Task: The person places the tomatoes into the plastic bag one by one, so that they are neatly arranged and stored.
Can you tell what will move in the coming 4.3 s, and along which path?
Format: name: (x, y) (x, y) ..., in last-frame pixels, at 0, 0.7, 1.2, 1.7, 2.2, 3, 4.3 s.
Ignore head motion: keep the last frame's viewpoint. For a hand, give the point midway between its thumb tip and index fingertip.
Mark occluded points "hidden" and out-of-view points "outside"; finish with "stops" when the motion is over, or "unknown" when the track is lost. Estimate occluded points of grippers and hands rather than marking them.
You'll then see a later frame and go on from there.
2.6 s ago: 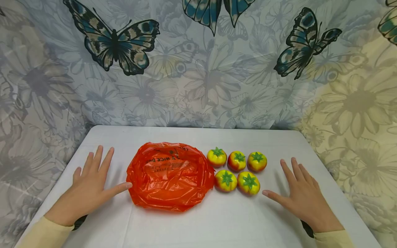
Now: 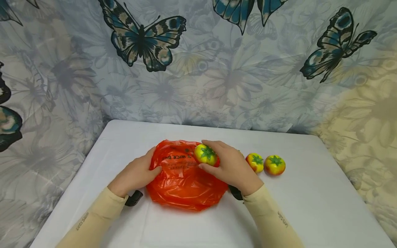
yellow-red tomato with green top: (205, 155) (174, 155) (172, 155) (171, 157) stops
right hand: (206, 154) (174, 154) (173, 155) (171, 157) (171, 158) (200, 159) (243, 183)

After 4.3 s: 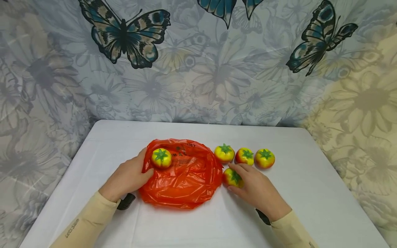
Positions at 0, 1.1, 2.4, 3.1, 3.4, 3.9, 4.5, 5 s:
yellow-red tomato with green top: (233, 178) (209, 153) (182, 154) stops
right hand: (234, 178) (208, 153) (182, 153) (183, 153) (182, 154) (182, 154) (182, 153) (225, 147)

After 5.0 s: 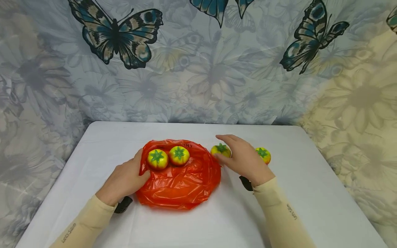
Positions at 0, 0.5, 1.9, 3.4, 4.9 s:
yellow-red tomato with green top: (262, 156) (261, 156) (263, 152) (219, 150) (160, 178)
right hand: (221, 146) (258, 153) (263, 150) (217, 149) (158, 179)

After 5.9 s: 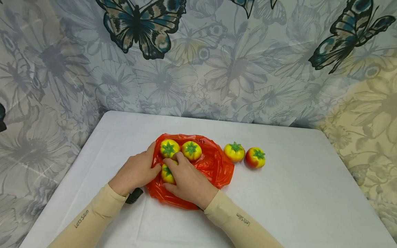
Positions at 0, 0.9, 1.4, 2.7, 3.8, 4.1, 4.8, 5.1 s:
yellow-red tomato with green top: (255, 158) (255, 158) (255, 158) (255, 156) (235, 152) (220, 153) (196, 167) (193, 169)
right hand: (168, 175) (191, 163) (243, 149) (254, 155) (234, 150) (215, 153) (193, 168) (191, 170)

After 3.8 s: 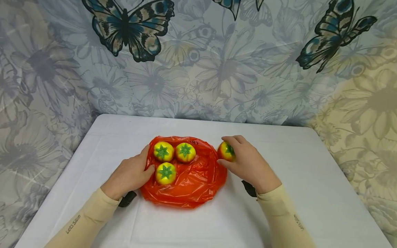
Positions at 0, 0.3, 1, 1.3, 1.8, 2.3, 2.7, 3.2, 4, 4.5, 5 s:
yellow-red tomato with green top: (227, 152) (211, 153) (189, 168) (186, 169) (183, 173) (181, 177) (182, 178) (182, 180) (183, 180) stops
right hand: (226, 150) (208, 153) (186, 169) (184, 171) (182, 176) (179, 179) (180, 181) (181, 183) (182, 184) (221, 149) (228, 147)

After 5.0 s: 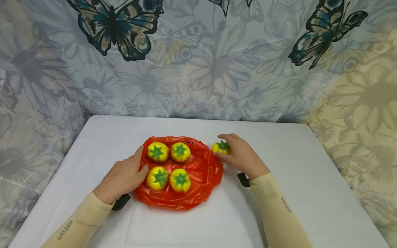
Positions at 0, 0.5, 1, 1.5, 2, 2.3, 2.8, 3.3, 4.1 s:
yellow-red tomato with green top: (221, 149) (221, 150) (221, 150) (223, 146) (211, 148) (198, 156) (194, 161) (194, 163) (194, 165)
right hand: (222, 145) (221, 149) (222, 150) (223, 146) (211, 149) (197, 158) (193, 163) (193, 166) (194, 168)

